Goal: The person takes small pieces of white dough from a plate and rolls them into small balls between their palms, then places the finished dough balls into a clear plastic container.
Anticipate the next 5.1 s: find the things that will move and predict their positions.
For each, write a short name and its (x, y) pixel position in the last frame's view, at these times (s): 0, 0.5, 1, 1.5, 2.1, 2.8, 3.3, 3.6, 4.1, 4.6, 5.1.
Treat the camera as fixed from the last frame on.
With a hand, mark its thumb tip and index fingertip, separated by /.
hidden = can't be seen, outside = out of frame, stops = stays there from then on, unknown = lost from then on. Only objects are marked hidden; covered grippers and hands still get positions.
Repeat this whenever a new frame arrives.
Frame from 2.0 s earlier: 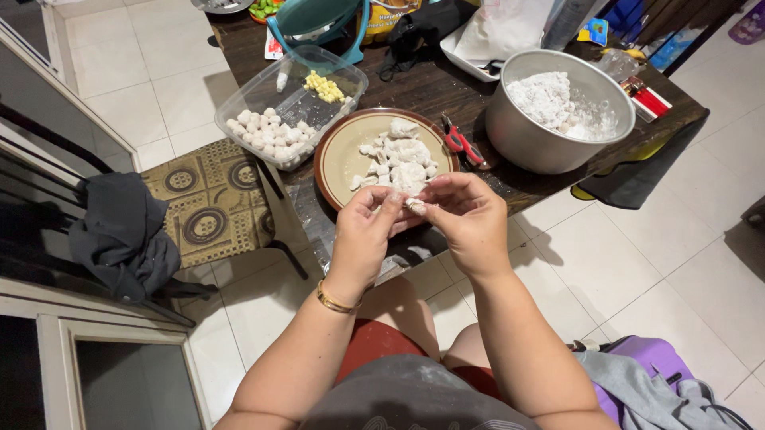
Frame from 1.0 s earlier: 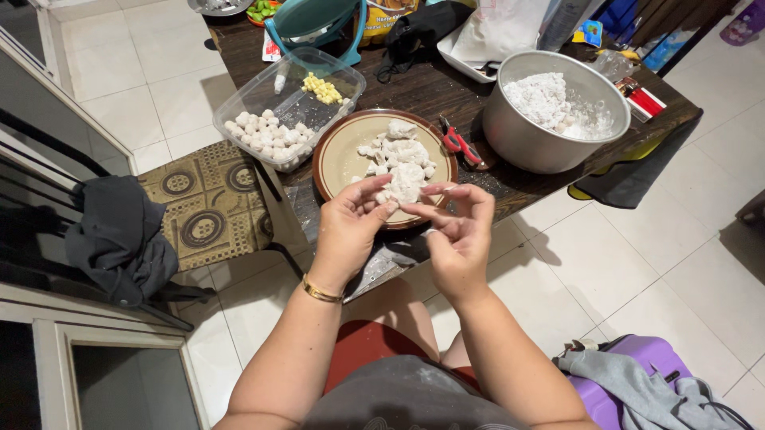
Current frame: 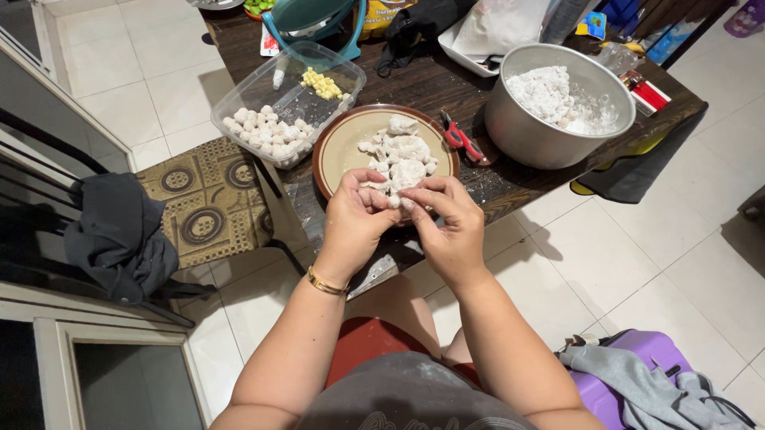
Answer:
small white dough ball: (396, 201) (399, 194) (402, 199) (409, 207) (407, 198) (388, 201) (386, 208) (382, 206) (373, 193) (364, 181) (366, 181)
left hand: (401, 210)/(382, 178) (388, 207)/(354, 143) (372, 223)/(353, 158) (363, 228)/(363, 180) (382, 201)/(387, 179) (378, 201)/(385, 190) (381, 215)/(390, 175) (375, 210)/(385, 193) (351, 180)/(360, 194) (356, 175)/(375, 165) (368, 182)/(375, 157)
right hand: (411, 206)/(405, 192) (400, 208)/(403, 181) (408, 209)/(408, 190) (413, 205)/(415, 197) (411, 197)/(407, 199) (398, 203)/(393, 219) (409, 232)/(387, 210) (409, 233)/(384, 213) (418, 239)/(397, 215) (402, 248)/(385, 230) (394, 249)/(379, 231)

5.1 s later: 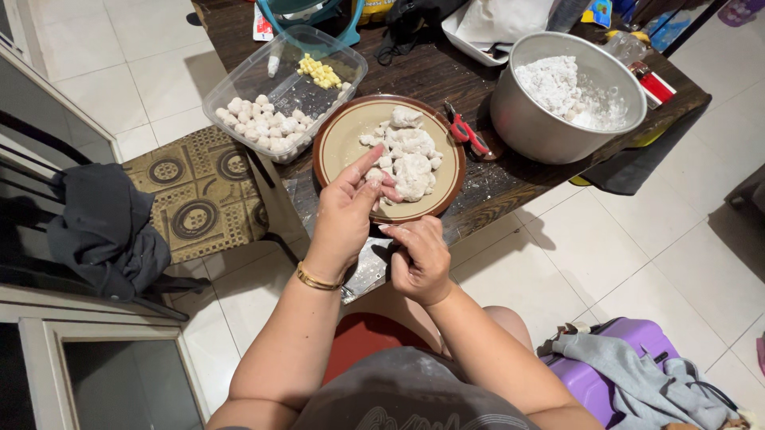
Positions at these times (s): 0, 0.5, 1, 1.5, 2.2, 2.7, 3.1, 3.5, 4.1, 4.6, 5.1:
small white dough ball: (374, 177) (374, 176) (374, 176) (373, 176) (378, 185) (381, 188) (386, 188) (394, 191) (389, 196) (352, 209) hidden
left hand: (377, 178)/(383, 151) (377, 176)/(392, 182) (379, 179)/(386, 160) (356, 172)/(385, 159) (354, 178)/(392, 168) (357, 181)/(395, 170) (359, 183)/(396, 168) (352, 189)/(403, 178) (357, 197)/(386, 180) (329, 179)/(362, 156) (366, 190)/(394, 176)
right hand: (403, 247)/(388, 229) (403, 245)/(391, 226) (403, 247)/(387, 227) (413, 249)/(406, 230) (493, 320)/(499, 298) (486, 304)/(499, 275) (456, 237)/(470, 204) (396, 203)/(390, 175) (398, 197)/(398, 195) (363, 233)/(349, 216) (394, 198)/(374, 173)

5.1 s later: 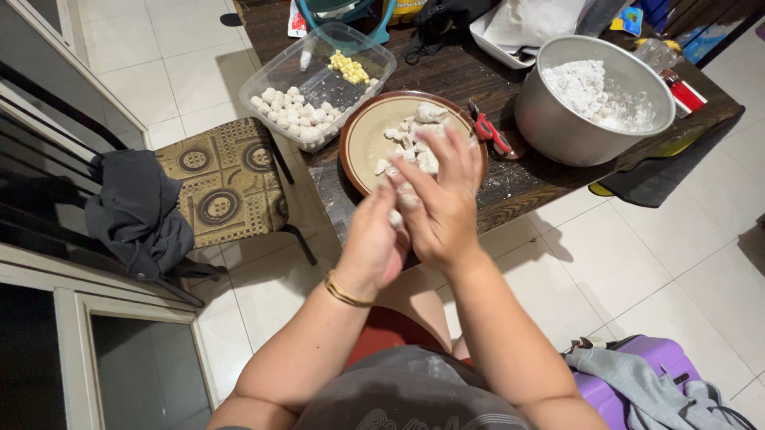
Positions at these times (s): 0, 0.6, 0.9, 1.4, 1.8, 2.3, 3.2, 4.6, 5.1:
small white dough ball: hidden hidden hidden hidden hidden hidden (413, 267) (432, 246) (444, 235)
left hand: (383, 180)/(411, 169) (378, 239)/(399, 165) (397, 237)/(413, 165) (342, 249)/(356, 167) (331, 197)/(397, 158) (361, 208)/(422, 185) (393, 207)/(451, 204) (416, 246)/(414, 227) (410, 241)/(412, 204)
right hand: (412, 185)/(393, 162) (378, 240)/(381, 145) (404, 219)/(397, 126) (372, 299)/(328, 205) (359, 324)/(327, 225) (378, 255)/(369, 157) (482, 252)/(402, 154) (431, 260)/(444, 231) (438, 248)/(436, 232)

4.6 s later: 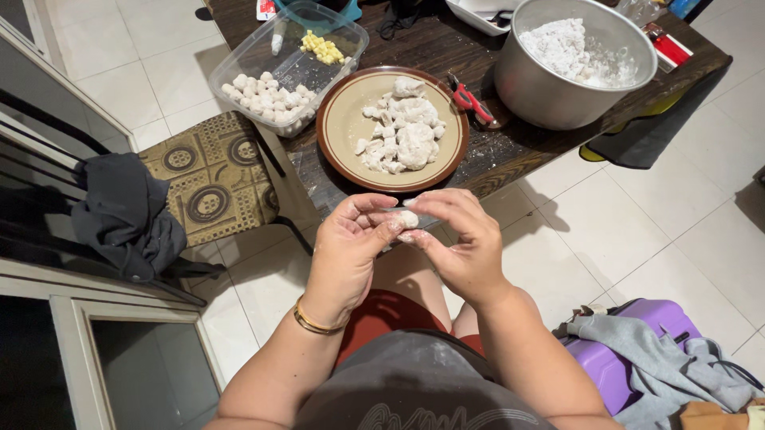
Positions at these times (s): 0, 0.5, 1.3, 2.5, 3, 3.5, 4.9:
small white dough ball: (408, 220) (419, 208) (408, 219) (413, 196) (401, 199) (404, 196) (393, 205)
left hand: (393, 221)/(389, 203) (385, 216)/(384, 179) (401, 223)/(401, 211) (407, 205)/(409, 187) (397, 200)/(387, 201) (400, 205)/(406, 175) (391, 196)/(390, 193)
right hand: (407, 234)/(416, 203) (414, 222)/(411, 206) (410, 218)/(390, 220) (419, 196)/(389, 198) (412, 196)/(388, 203) (417, 191)/(394, 193) (394, 211)/(388, 194)

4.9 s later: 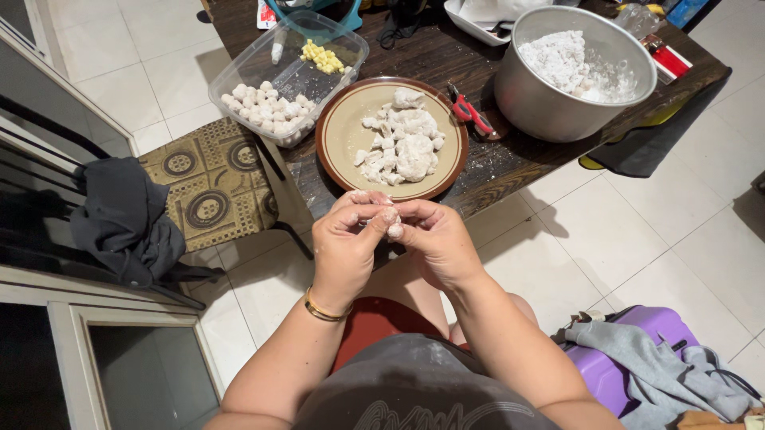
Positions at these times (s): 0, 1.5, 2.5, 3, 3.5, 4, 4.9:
small white dough ball: (393, 221) (385, 222) (374, 213) (379, 224) (383, 227) (395, 239) (391, 228)
left hand: (391, 213)/(391, 210) (370, 212)/(377, 217) (369, 212)/(372, 187) (371, 221)/(375, 189) (376, 226)/(376, 201) (392, 248)/(402, 224) (360, 223)/(388, 212)
right hand: (395, 227)/(388, 209) (385, 243)/(391, 208) (380, 236)/(393, 186) (382, 244)/(383, 214) (388, 237)/(389, 218) (398, 242)/(387, 230) (397, 223)/(384, 222)

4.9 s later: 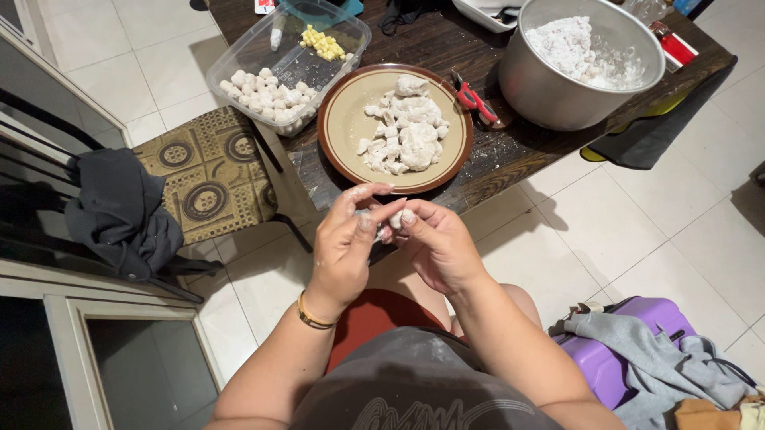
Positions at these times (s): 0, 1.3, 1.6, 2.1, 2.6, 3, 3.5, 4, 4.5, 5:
small white dough ball: (399, 220) (442, 207) (529, 141) hidden hidden hidden hidden hidden hidden hidden
small white dough piece: (362, 146) (362, 146) (362, 146) (362, 146) hidden hidden hidden (369, 136) (373, 140) (342, 145)
left hand: (371, 214)/(398, 202) (422, 196)/(432, 178) (453, 192)/(468, 177) (450, 172)/(462, 159) (377, 147)/(371, 141) (361, 148)/(370, 134) (356, 145)/(363, 144) (367, 134)/(371, 118) (362, 141)/(368, 132) (337, 144)/(339, 133)
right hand: (406, 215)/(392, 214) (451, 202)/(442, 189) (528, 139)/(518, 120) (614, 49)/(614, 32) (566, 38)/(565, 32) (475, 106)/(472, 96) (460, 124)/(457, 117) (438, 134)/(433, 127) (407, 136)/(402, 132) (426, 122)/(421, 114)

